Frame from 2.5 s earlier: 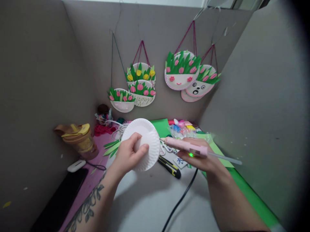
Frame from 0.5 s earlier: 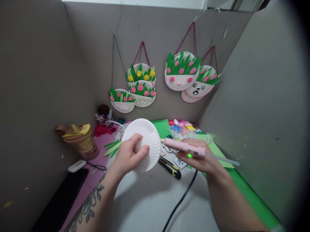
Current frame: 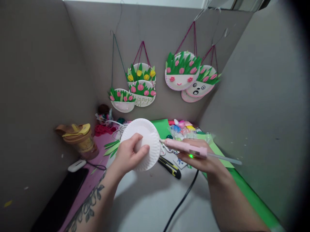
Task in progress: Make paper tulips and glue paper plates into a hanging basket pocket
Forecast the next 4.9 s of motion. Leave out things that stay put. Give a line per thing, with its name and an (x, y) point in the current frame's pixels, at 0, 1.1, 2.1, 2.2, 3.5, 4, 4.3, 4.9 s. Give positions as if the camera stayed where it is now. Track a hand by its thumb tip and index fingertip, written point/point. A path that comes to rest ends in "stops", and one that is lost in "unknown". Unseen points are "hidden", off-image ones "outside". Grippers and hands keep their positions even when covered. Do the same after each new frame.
white paper plate pocket: (140, 144) (150, 157) (149, 156) (149, 156) (142, 144) stops
pink hot glue gun: (186, 147) (187, 148) (188, 154) (188, 151) (185, 151) stops
left hand: (147, 146)/(142, 146) (150, 147)/(149, 150) (150, 148)/(148, 150) (149, 148)/(147, 150) (143, 144)/(138, 145) stops
right hand: (177, 154)/(172, 149) (174, 157)/(168, 144) (175, 161)/(167, 153) (177, 159)/(169, 149) (174, 156)/(166, 148) (173, 154)/(166, 146) stops

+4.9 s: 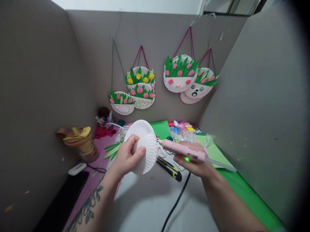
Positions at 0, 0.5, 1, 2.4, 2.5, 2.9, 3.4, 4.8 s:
pink hot glue gun: (184, 150) (185, 149) (187, 149) (185, 155) (185, 155) (185, 155) (187, 159) (181, 157)
left hand: (144, 148)/(139, 148) (145, 150)/(141, 149) (146, 154)/(143, 151) (141, 141)/(141, 144) (141, 141)/(141, 144) (142, 141)/(142, 144) (144, 142)/(142, 146) (144, 142)/(141, 146)
right hand: (173, 156)/(166, 147) (174, 154)/(166, 144) (176, 155)/(168, 143) (174, 162)/(164, 153) (174, 162)/(164, 152) (175, 163)/(164, 152) (174, 162)/(165, 152) (171, 159)/(165, 152)

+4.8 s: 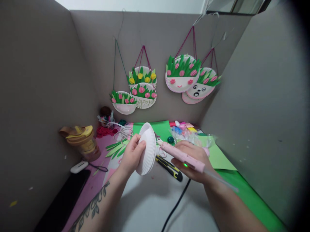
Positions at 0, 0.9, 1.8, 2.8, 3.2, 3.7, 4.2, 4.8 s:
pink hot glue gun: (183, 157) (182, 156) (182, 154) (183, 153) (182, 155) (178, 163) (180, 158) (183, 155)
right hand: (172, 159)/(166, 152) (172, 158)/(165, 151) (172, 158)/(165, 147) (173, 157)/(166, 147) (174, 160)/(166, 150) (172, 168)/(167, 164) (173, 163)/(172, 161) (174, 160)/(166, 151)

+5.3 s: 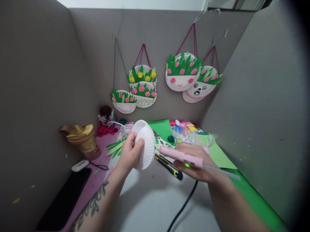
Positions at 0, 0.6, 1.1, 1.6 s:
white paper plate pocket: (145, 145) (145, 146) (146, 150) (151, 157)
pink hot glue gun: (181, 157) (182, 155) (186, 156) (187, 153)
left hand: (142, 139)/(140, 142) (142, 140)/(141, 142) (144, 141)/(143, 145) (152, 146)/(151, 150)
right hand: (173, 162)/(168, 160) (174, 160)/(166, 154) (175, 160)/(166, 147) (174, 157)/(168, 148)

